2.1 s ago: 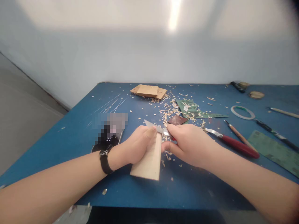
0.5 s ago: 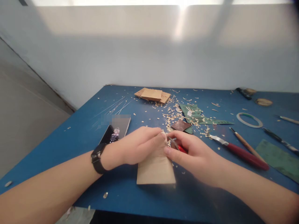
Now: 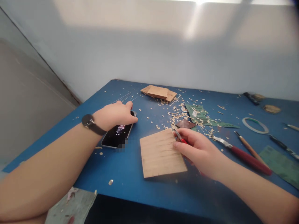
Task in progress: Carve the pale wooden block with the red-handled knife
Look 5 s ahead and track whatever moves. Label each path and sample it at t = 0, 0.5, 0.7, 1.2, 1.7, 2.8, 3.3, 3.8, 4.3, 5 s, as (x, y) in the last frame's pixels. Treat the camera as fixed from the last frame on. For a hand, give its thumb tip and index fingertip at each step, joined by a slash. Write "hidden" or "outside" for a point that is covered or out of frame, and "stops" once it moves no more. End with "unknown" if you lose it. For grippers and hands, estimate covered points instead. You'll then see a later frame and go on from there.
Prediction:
pale wooden block: (162, 154) (163, 155) (163, 154) (163, 155) (163, 155) (183, 133) (181, 133) (180, 134) stops
red-handled utility knife: (183, 141) (184, 140) (184, 140) (184, 140) (184, 140) (200, 127) (200, 127) (202, 124) stops
smartphone: (119, 131) (123, 132) (124, 133) (124, 133) (123, 133) (134, 136) stops
left hand: (137, 117)/(129, 111) (141, 117)/(133, 110) (142, 121)/(134, 113) (139, 126)/(137, 113) (140, 126)/(137, 110) (137, 129)/(137, 115) (132, 142)/(141, 117) (148, 125)/(142, 114) (131, 144)/(141, 112) (133, 143)/(142, 113)
right hand: (171, 144)/(170, 145) (170, 143)/(172, 146) (171, 143)/(173, 146) (170, 143)/(173, 147) (170, 143)/(173, 147) (188, 129)/(191, 121) (186, 129)/(191, 120) (186, 126)/(190, 120) (186, 125)/(190, 120) (184, 125)/(187, 120)

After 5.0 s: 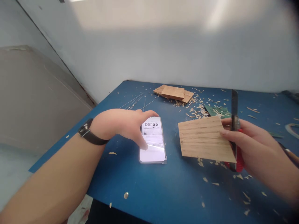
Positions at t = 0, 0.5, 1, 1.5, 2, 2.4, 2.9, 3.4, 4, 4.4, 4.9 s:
pale wooden block: (205, 139) (204, 138) (203, 138) (202, 138) (201, 137) (201, 137) (201, 137) (202, 137) (203, 137) (203, 139) (199, 136)
red-handled utility knife: (235, 131) (234, 132) (232, 133) (231, 133) (231, 133) (231, 132) (230, 131) (230, 131) (233, 131) (232, 135) (219, 146)
smartphone: (152, 140) (152, 140) (152, 140) (152, 140) (152, 140) (152, 140) (151, 139) (150, 139) (146, 134) (142, 131) (142, 131)
left hand: (149, 150)/(156, 115) (160, 145)/(156, 113) (155, 147)/(155, 112) (153, 147)/(156, 114) (153, 143)/(155, 113) (157, 119)/(154, 114) (170, 126)/(164, 125) (171, 132)/(163, 129) (167, 122)/(159, 128) (174, 126)/(167, 117) (222, 183)/(216, 127)
right hand: (212, 131)/(214, 125) (211, 130)/(211, 123) (212, 127)/(211, 125) (213, 124)/(209, 126) (212, 123)/(207, 126) (215, 123)/(209, 126) (214, 121)/(209, 125) (213, 121)/(208, 124) (213, 125)/(213, 125) (214, 127)/(211, 125) (201, 142)/(202, 137)

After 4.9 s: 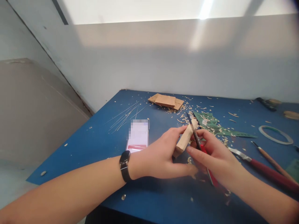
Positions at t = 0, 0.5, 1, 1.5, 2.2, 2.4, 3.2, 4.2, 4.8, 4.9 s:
pale wooden block: (185, 139) (180, 141) (185, 152) (178, 145) (189, 161) (187, 159) (174, 129) (175, 131) (189, 151) (190, 153)
red-handled utility knife: (199, 147) (204, 144) (200, 145) (196, 146) (198, 133) (200, 132) (206, 135) (205, 140) stops
left hand: (201, 176)/(198, 131) (174, 157)/(186, 138) (196, 190)/(186, 133) (192, 161)/(180, 125) (190, 195)/(189, 140) (186, 186)/(189, 142) (165, 116)/(186, 124) (170, 117)/(188, 124) (189, 141)/(181, 130) (190, 144)/(178, 131)
right hand: (185, 145)/(189, 141) (189, 143)/(189, 141) (188, 153)/(191, 150) (194, 156)/(194, 147) (194, 132)/(191, 127) (193, 132)/(192, 126) (194, 136)/(193, 128) (196, 144)/(189, 133) (193, 145)/(183, 131) (195, 144)/(183, 133)

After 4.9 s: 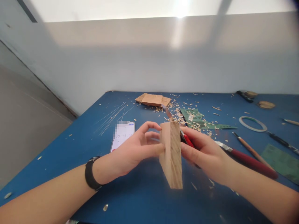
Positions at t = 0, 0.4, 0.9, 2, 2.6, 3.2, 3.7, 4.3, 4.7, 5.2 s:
pale wooden block: (171, 154) (172, 143) (169, 138) (160, 147) (167, 158) (152, 150) (154, 151) (155, 143) (161, 144) (161, 160)
red-handled utility knife: (185, 137) (191, 143) (191, 139) (182, 146) (184, 155) (187, 145) (185, 146) (189, 127) (192, 131) (189, 140)
left hand: (168, 144)/(161, 131) (167, 135)/(160, 126) (158, 123)/(163, 126) (158, 128)/(154, 125) (174, 178)/(169, 132) (147, 138)/(160, 122) (164, 150)/(160, 123) (146, 127)/(170, 128) (147, 118)/(155, 125) (167, 150)/(160, 132)
right hand: (174, 144)/(165, 133) (181, 130)/(169, 131) (177, 130)/(173, 130) (167, 166)/(172, 151) (175, 174)/(184, 164) (178, 149)/(188, 155) (178, 150)/(194, 156) (177, 133)/(183, 138) (179, 140)/(178, 141) (175, 153)/(175, 153)

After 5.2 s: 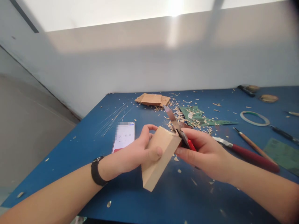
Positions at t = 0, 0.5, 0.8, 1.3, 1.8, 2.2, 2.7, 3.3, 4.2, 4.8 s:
pale wooden block: (159, 157) (157, 157) (156, 157) (156, 148) (155, 149) (156, 148) (160, 148) stops
red-handled utility knife: (184, 137) (180, 146) (182, 150) (182, 152) (183, 156) (183, 158) (181, 160) stops
left hand: (164, 147)/(159, 130) (167, 158)/(164, 133) (170, 162)/(166, 129) (167, 159)/(160, 123) (167, 162)/(162, 126) (175, 168)/(159, 121) (174, 182)/(156, 120) (179, 180)/(157, 119) (178, 172)/(163, 130) (177, 174)/(162, 125)
right hand: (171, 149)/(172, 150) (169, 154)/(167, 158) (170, 161)/(187, 166) (176, 152)/(189, 160) (173, 156)/(191, 164) (179, 155)/(188, 165) (183, 156)/(189, 169) (182, 156)/(188, 170) (188, 156)/(192, 171) (188, 157)/(192, 170)

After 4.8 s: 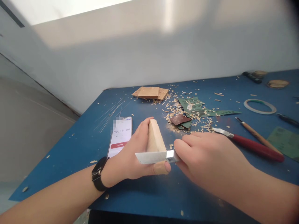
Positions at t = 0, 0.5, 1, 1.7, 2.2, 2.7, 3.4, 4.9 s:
red-handled utility knife: (178, 156) (176, 158) (176, 157) (174, 158) (172, 160) (170, 159) (169, 163) (169, 157)
left hand: (172, 167)/(157, 118) (172, 177)/(158, 120) unknown
right hand: (184, 150)/(188, 163) (179, 150)/(185, 164) (178, 150)/(184, 167) (176, 155)/(182, 172) (174, 159)/(177, 172) (169, 155)/(173, 169) (170, 160)/(176, 172) (170, 160)/(174, 165)

